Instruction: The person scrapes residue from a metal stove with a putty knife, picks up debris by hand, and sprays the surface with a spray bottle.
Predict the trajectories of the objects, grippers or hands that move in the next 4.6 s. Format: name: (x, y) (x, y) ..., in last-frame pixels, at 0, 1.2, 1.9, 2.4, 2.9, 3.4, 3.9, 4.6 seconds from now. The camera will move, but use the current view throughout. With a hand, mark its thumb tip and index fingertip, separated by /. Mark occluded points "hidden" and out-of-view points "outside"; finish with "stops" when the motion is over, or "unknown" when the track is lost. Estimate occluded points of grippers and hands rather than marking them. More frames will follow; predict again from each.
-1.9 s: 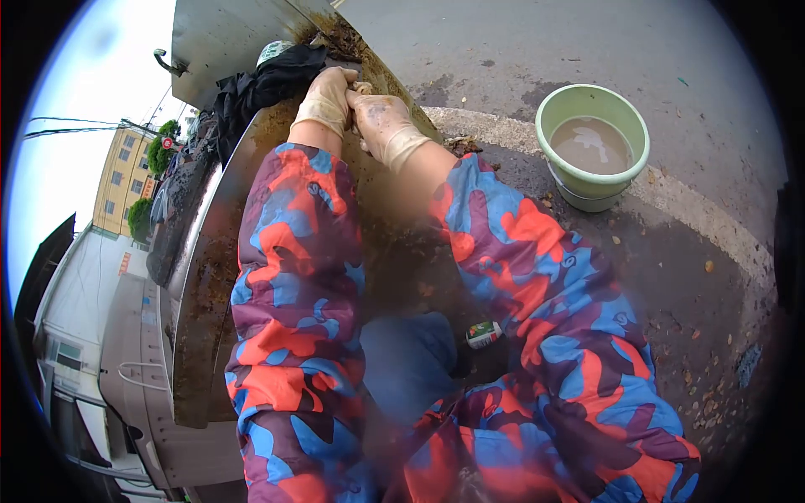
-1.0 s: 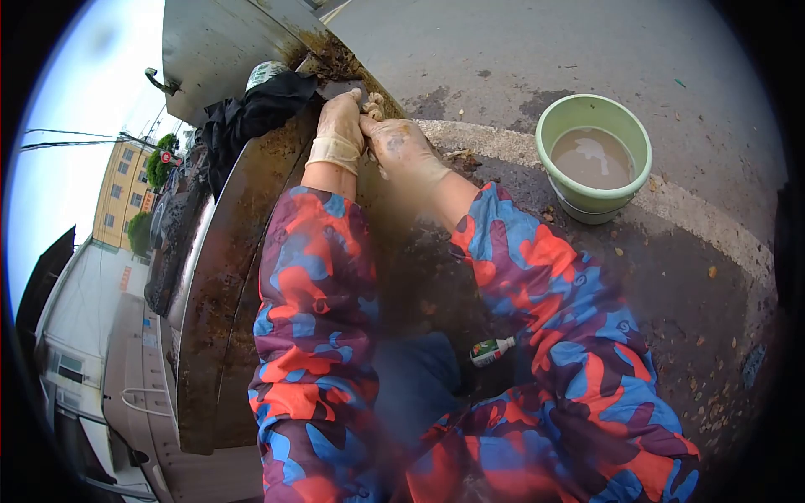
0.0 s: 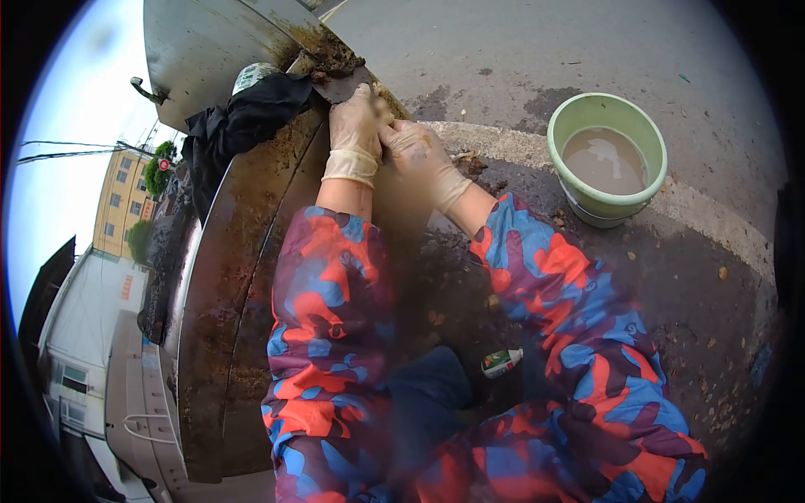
metal putty knife with wooden handle: (350, 88) (359, 66) (383, 125) (370, 86) (378, 140) (386, 80) (399, 127) (431, 182)
left hand: (363, 82)/(377, 93) (369, 65)/(385, 67) (408, 126)/(419, 132) (391, 89)/(405, 94) (399, 140)/(415, 145) (413, 91)/(426, 96) (418, 129)/(429, 134) (463, 192)/(474, 192)
right hand: (375, 126)/(380, 148) (390, 89)/(397, 114) (414, 161)/(417, 183) (399, 136)/(404, 146) (406, 177)/(419, 206) (421, 116)/(424, 132) (426, 159)/(436, 183) (465, 227)/(469, 241)

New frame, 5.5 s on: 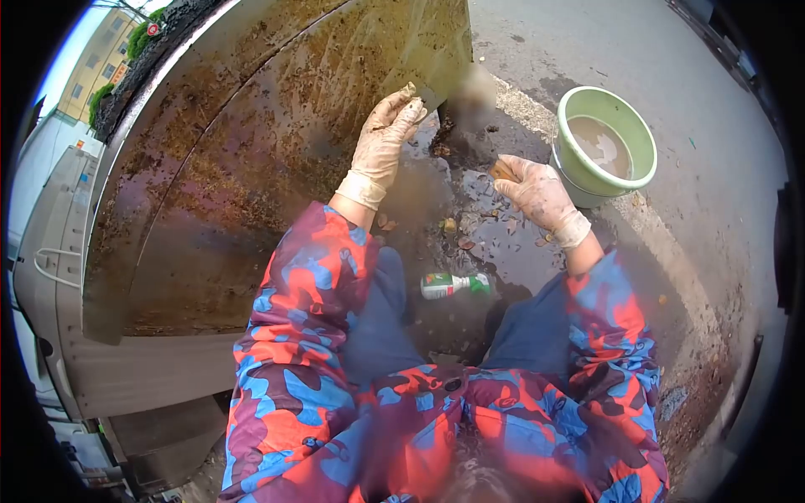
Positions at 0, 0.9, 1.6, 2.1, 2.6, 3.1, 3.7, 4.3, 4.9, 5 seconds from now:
metal putty knife with wooden handle: (468, 151) (462, 151) (453, 152) (455, 150) (461, 144) (500, 97) (582, 91) (527, 115) (505, 130) (505, 132)
left hand: (414, 107)/(413, 94) (434, 114)/(440, 108) (424, 126)/(423, 123) (425, 135)/(421, 130) (426, 136)/(424, 135) (432, 156)/(428, 154) (440, 145)/(446, 146) (461, 133)/(468, 135) (450, 122)/(463, 122) (448, 118)/(463, 116)
right hand: (501, 186)/(500, 165) (488, 187)/(484, 170) (478, 191)/(476, 173) (481, 188)/(484, 166) (490, 183)/(492, 156) (517, 152)/(526, 127) (588, 128)/(585, 119) (544, 153)/(542, 145) (524, 167)/(524, 155) (526, 165)/(522, 159)

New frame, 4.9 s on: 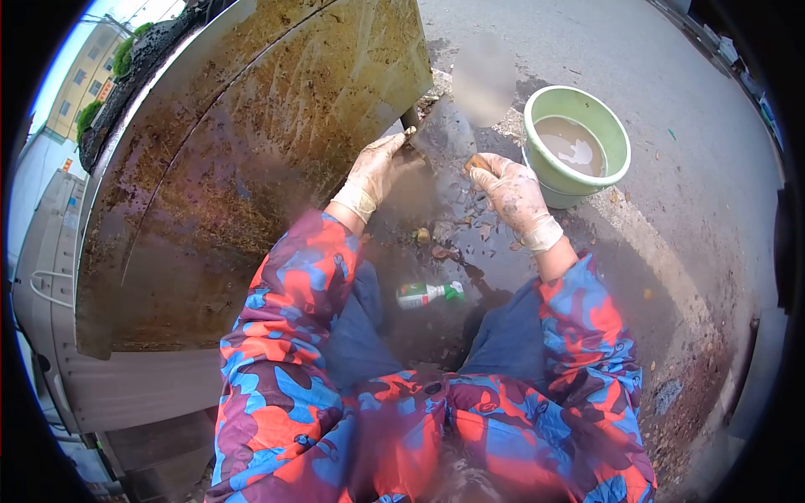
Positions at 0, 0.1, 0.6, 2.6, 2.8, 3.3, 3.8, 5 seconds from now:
metal putty knife with wooden handle: (454, 138) (454, 141) (454, 136) (541, 90) (538, 90) (534, 90) (541, 79) (523, 104)
left hand: (401, 136)/(415, 134) (398, 132)/(414, 129) (372, 119)/(406, 128) (450, 84)/(447, 73) (456, 72)/(449, 81) (449, 75)/(450, 79) (455, 88)/(457, 85) (452, 153)/(462, 144)
right hand: (474, 174)/(476, 162) (475, 173)/(474, 166) (479, 170)/(476, 161) (556, 111)/(546, 110) (554, 109)/(543, 110) (549, 111)/(538, 110) (553, 103)/(539, 105) (525, 135)/(521, 125)

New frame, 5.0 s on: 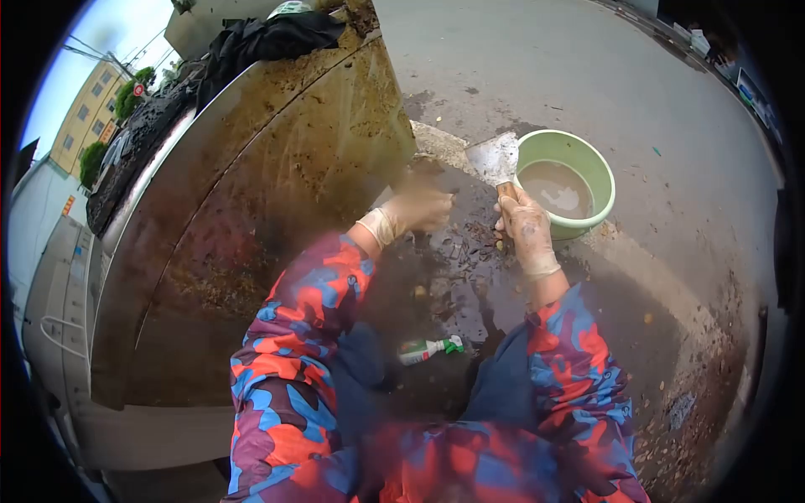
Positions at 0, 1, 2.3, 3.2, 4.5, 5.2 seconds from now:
metal putty knife with wooden handle: (499, 169) (339, 204) (325, 191) (372, 251) (336, 301) (378, 220)
left hand: (438, 220)/(447, 209) (347, 288)/(360, 273) (307, 283)/(319, 271) (274, 286)/(285, 275) (283, 286)/(295, 274) (290, 286)/(301, 275)
right hand: (503, 200)/(499, 189) (357, 238)/(357, 213) (349, 219)/(349, 196) (379, 275)/(382, 262) (357, 321)/(347, 303) (386, 261)/(392, 232)

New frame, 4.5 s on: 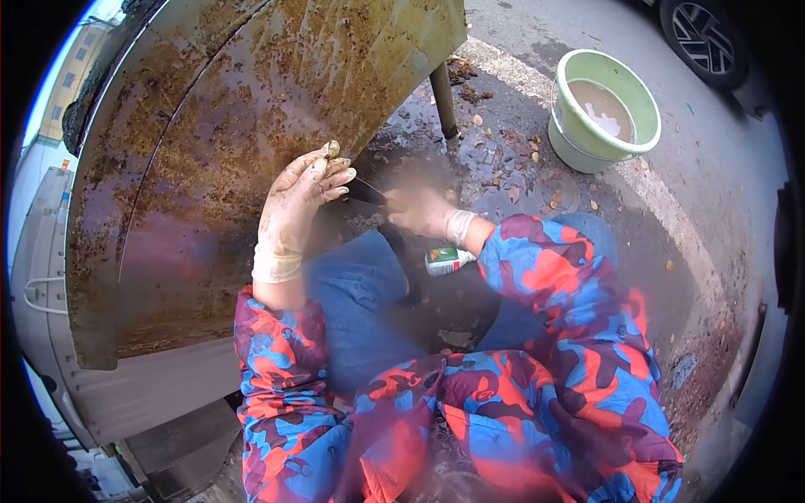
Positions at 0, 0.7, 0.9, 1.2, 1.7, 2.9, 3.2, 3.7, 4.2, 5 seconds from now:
metal putty knife with wooden handle: (370, 194) (431, 99) (410, 109) (396, 111) (362, 150) (336, 153) (341, 153) (352, 157) (366, 174) (378, 185)
white and green spray bottle: (448, 259) (448, 259) (448, 259) (448, 259) (448, 259) hidden hidden hidden (473, 280) (460, 266)
left hand: (319, 162)/(333, 150) (327, 162)/(340, 152) (338, 161)/(347, 153) (354, 153)/(354, 141) (372, 152)/(380, 157) (353, 147)/(372, 146) (358, 148)/(376, 142) (363, 159)/(378, 158) (378, 173)/(387, 183) (395, 196)/(397, 200)
right hand: (395, 217)/(383, 196) (439, 145)/(445, 115) (433, 157)/(433, 120) (418, 158)/(419, 118) (433, 170)/(421, 150) unknown

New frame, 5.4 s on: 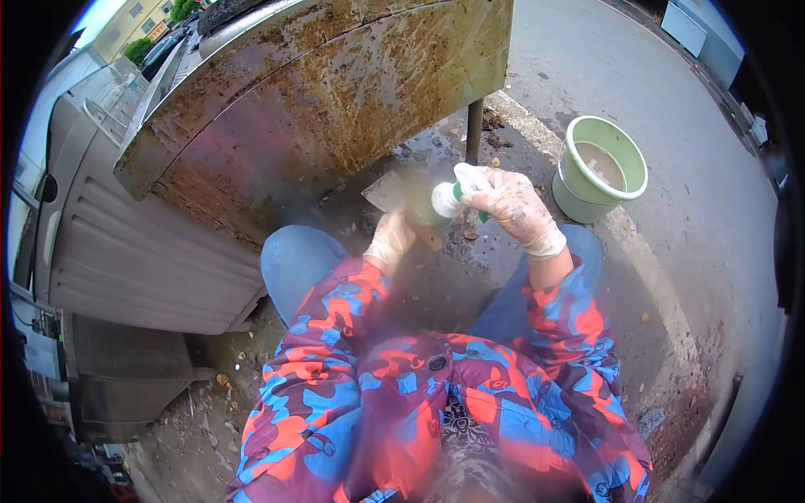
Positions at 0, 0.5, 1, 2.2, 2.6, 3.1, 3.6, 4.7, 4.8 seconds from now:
metal putty knife with wooden handle: (395, 201) (375, 237) (409, 301) (423, 292) (408, 248) (389, 259) stops
white and green spray bottle: (443, 204) (406, 239) (416, 263) (427, 230) (426, 166) (391, 133) (375, 121) (390, 81) (394, 78)
left hand: (409, 200)/(422, 196) (393, 230)/(412, 223) (418, 247)/(434, 249) (451, 255)/(456, 219) (405, 219)/(435, 226) (383, 241)/(411, 249) stops
right hand: (467, 199)/(459, 180) (402, 214)/(389, 192) (398, 246)/(390, 228) (421, 218)/(390, 170) (417, 134)/(402, 103) (399, 90)/(395, 47) (369, 80)/(363, 60) (383, 42)/(382, 26) (385, 39)/(383, 25)

